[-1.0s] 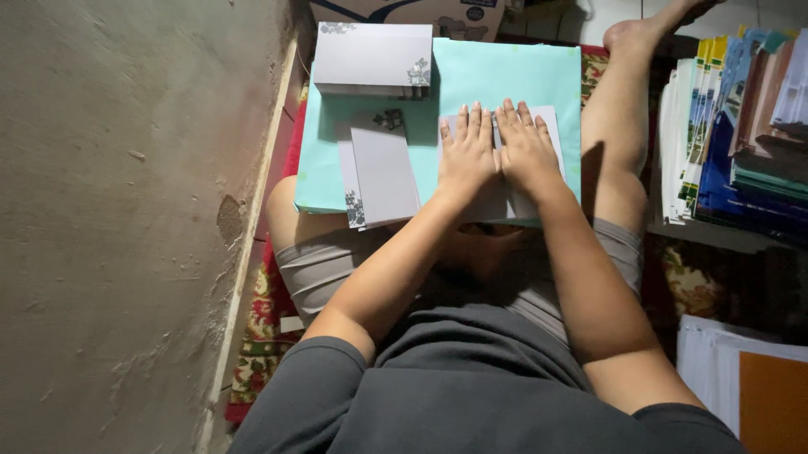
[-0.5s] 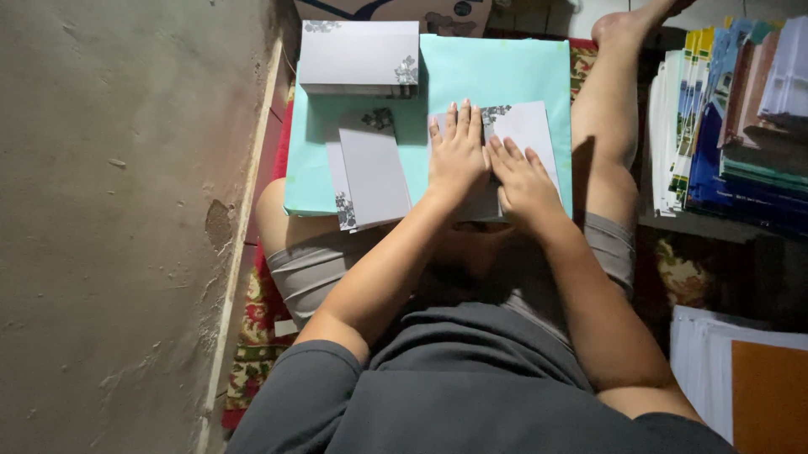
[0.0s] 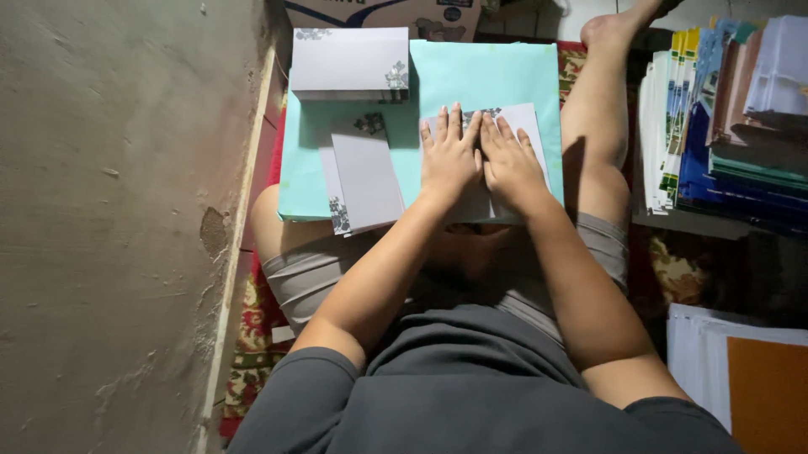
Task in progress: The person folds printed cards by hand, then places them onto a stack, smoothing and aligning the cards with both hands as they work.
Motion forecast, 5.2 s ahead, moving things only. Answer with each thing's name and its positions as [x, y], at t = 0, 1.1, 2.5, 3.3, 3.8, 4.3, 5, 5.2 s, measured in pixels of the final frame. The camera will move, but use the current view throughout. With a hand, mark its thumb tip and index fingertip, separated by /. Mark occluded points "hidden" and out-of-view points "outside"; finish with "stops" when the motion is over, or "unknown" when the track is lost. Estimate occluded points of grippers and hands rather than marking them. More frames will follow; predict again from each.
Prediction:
grey floral printed card: [461, 166] [459, 166] [461, 166] [458, 164] [459, 165] [437, 148] [366, 167] [366, 172]
left hand: [476, 154]/[478, 114] [481, 156]/[477, 114] [477, 150]/[470, 111] [483, 189]/[477, 152] [478, 230]/[497, 185] [453, 201]/[479, 168] [415, 207]/[397, 176] [455, 208]/[424, 166]
right hand: [488, 164]/[480, 125] [499, 191]/[487, 153] [492, 177]/[485, 139] [491, 169]/[482, 135] [508, 164]/[496, 145] [508, 161]/[496, 144] [501, 165]/[497, 145] [500, 165]/[498, 145]

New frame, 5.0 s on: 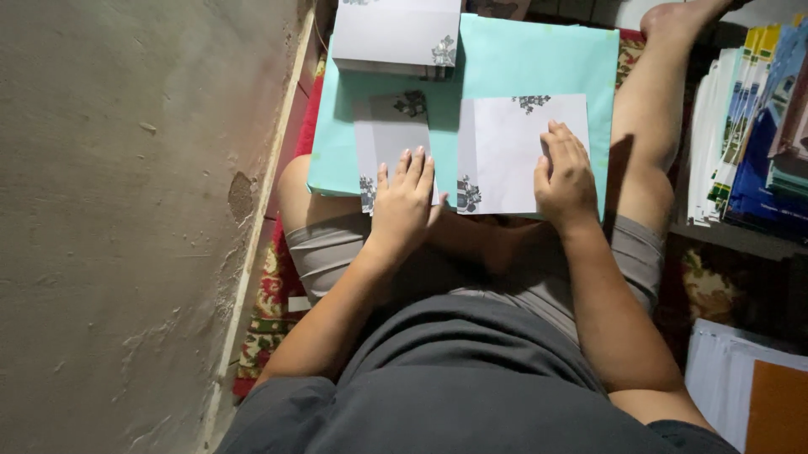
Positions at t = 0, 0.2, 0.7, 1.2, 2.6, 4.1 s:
grey floral printed card: [528, 154] [528, 154] [526, 155] [528, 154] [501, 157] [498, 156]
left hand: [447, 194]/[432, 160] [490, 200]/[463, 153] [529, 178]/[531, 138] [534, 185]/[531, 136] [521, 166]/[519, 126] [516, 143]/[510, 104]
right hand: [543, 159]/[542, 137] [542, 158]/[543, 137] [544, 161]/[548, 142] [567, 180]/[592, 158] [534, 197]/[522, 156] [526, 149]/[514, 107]

